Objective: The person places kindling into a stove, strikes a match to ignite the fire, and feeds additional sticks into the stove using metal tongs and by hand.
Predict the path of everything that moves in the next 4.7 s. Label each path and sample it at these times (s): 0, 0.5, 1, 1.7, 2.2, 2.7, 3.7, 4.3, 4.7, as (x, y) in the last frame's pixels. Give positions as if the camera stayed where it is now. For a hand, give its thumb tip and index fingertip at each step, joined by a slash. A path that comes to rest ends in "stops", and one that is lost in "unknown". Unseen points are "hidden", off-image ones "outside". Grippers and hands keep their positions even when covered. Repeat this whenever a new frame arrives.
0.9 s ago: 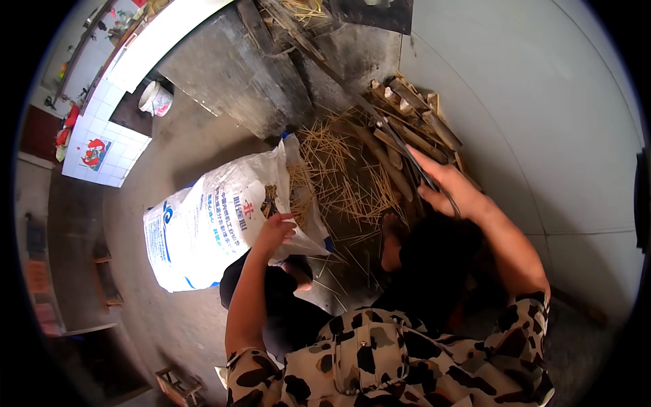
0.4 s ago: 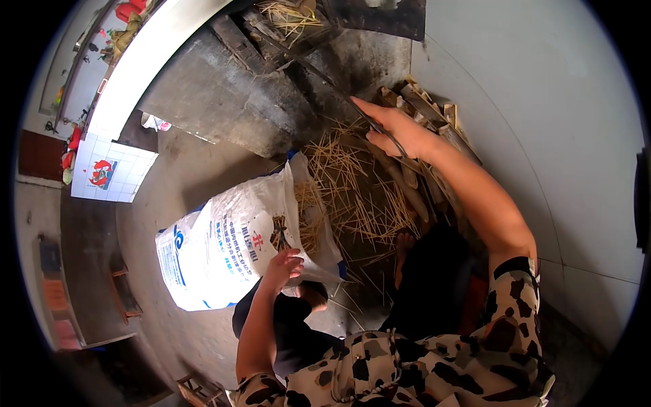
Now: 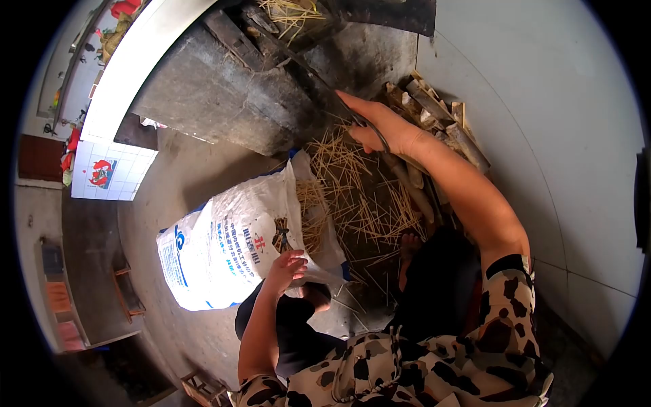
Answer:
long metal fire tongs: (328, 88) (321, 90) (386, 159) (154, 89) (135, 92) (461, 11) (492, 23) (515, 60) (481, 185)
small red matchbox: (94, 91) (94, 91) (94, 91) (94, 91) (84, 95) (138, 21) outside hidden hidden
left hand: (302, 262)/(303, 254) (301, 263)/(301, 255) (312, 266)/(310, 252) (292, 267)/(293, 254) (288, 269)/(289, 255) (294, 264)/(295, 254) (315, 266)/(314, 258) (313, 266)/(312, 258) (319, 277)/(316, 261)
right hand: (355, 130)/(336, 92) (373, 165)/(343, 117) (427, 310)/(380, 231) (89, 297)/(82, 217) (66, 296)/(58, 241) outside/(480, 321) (565, 115)/(540, 68) (577, 175)/(546, 111) (506, 257)/(490, 220)

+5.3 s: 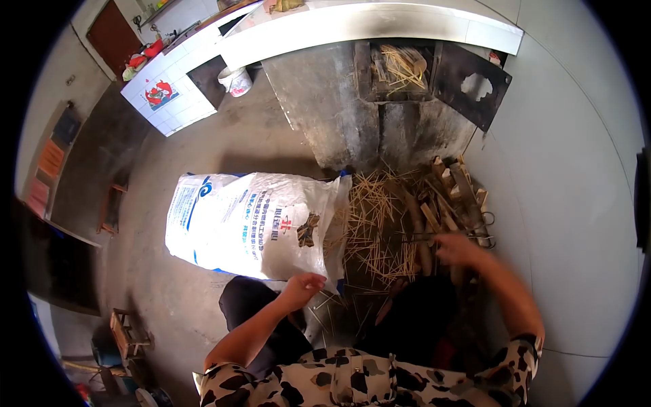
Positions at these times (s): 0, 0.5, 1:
left hand: (316, 286)/(323, 279) (323, 295)/(332, 288) (322, 303)/(318, 307)
right hand: (441, 258)/(437, 245) (408, 300)/(407, 292) (393, 282)/(393, 281)

